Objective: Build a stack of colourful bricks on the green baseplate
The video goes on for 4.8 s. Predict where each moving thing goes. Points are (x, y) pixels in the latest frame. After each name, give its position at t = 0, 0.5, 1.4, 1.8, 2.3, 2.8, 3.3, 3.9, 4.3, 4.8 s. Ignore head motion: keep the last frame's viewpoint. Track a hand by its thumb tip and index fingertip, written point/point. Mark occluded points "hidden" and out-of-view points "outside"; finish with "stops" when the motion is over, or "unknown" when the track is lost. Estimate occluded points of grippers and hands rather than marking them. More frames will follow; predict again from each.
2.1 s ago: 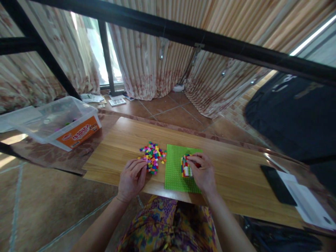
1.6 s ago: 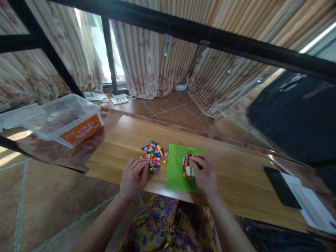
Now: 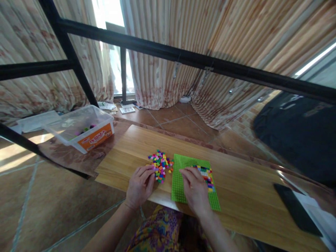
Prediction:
pile of colourful bricks: (161, 165) (161, 165) (160, 168) (160, 172) (159, 167) stops
small red brick: hidden hidden hidden hidden (194, 167) (214, 181) (206, 176) (194, 167) stops
left hand: (154, 175)/(157, 173) (153, 176)/(155, 178) (160, 154)/(161, 148) (160, 156)/(164, 152) (157, 176)/(155, 159) (159, 179)/(157, 159) stops
right hand: (185, 175)/(177, 172) (172, 172)/(164, 170) (167, 151)/(163, 149) (164, 153)/(160, 151) (196, 170)/(189, 165) (217, 183)/(211, 177) (210, 180)/(203, 176) (195, 169)/(191, 168) (198, 170)/(192, 167) (199, 169)/(193, 166)

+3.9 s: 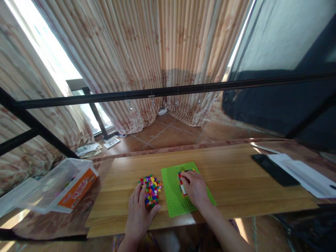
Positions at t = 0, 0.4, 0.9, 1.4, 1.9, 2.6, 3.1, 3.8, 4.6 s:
small pink brick: hidden hidden hidden hidden hidden hidden hidden (173, 186) (184, 175)
right hand: (182, 177)/(179, 178) (184, 176)/(179, 176) (184, 175)/(180, 174) (185, 175)/(182, 173) (185, 174)/(185, 173) (152, 194)/(149, 193) (153, 189)/(151, 192) (173, 183)/(171, 183) (185, 175)/(182, 176)

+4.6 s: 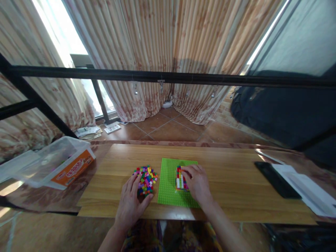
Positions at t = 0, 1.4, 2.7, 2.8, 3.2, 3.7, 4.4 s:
small red brick: hidden hidden hidden hidden (177, 177) (185, 171) hidden
right hand: (183, 171)/(180, 171) (184, 166)/(183, 163) (154, 188)/(149, 189) (154, 187)/(150, 190) (178, 178)/(177, 178) (187, 172)/(186, 171) unknown

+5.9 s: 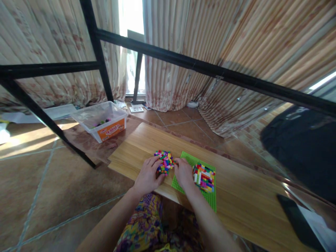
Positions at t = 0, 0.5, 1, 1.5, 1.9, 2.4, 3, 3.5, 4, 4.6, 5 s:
small dark red brick: hidden (171, 163) (163, 166) (168, 168) (210, 171) (208, 170) (212, 171) (210, 171) hidden hidden hidden
left hand: (164, 175)/(164, 163) (164, 173)/(165, 163) (161, 172)/(165, 170) stops
right hand: (177, 164)/(173, 161) (172, 167)/(167, 163) (165, 171)/(162, 163) (171, 170)/(168, 168) (211, 173)/(207, 170) (210, 172)/(207, 171) (213, 171)/(210, 171) (212, 170)/(211, 171) (212, 170)/(209, 173) (185, 173)/(182, 170) (166, 171)/(162, 169)

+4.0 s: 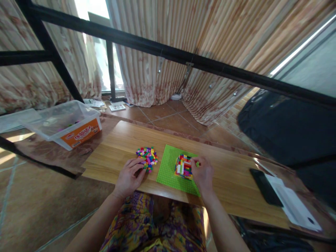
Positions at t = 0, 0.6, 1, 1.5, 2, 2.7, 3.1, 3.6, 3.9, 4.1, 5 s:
small green brick: hidden hidden (145, 168) (145, 169) (188, 164) (192, 161) (195, 162) stops
right hand: (193, 160)/(191, 162) (167, 167)/(165, 166) (148, 169)/(144, 168) (149, 169)/(146, 168) (189, 165)/(188, 164) (192, 161)/(191, 163) (194, 162)/(193, 162) (194, 161)/(194, 161) (193, 161)/(192, 162) (193, 161)/(193, 162) (192, 160)/(191, 158)

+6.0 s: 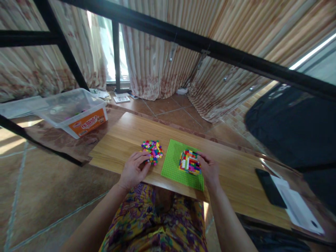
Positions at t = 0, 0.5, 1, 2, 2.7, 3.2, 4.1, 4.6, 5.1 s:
small toy brick: hidden hidden hidden hidden (153, 163) (162, 159) (199, 158) stops
right hand: (198, 156)/(197, 153) (160, 165)/(156, 165) (156, 164)/(157, 163) (156, 163)/(154, 163) (154, 163)/(150, 164) (164, 161)/(159, 160) (199, 157)/(198, 158) (203, 157)/(201, 158) (200, 154)/(200, 154)

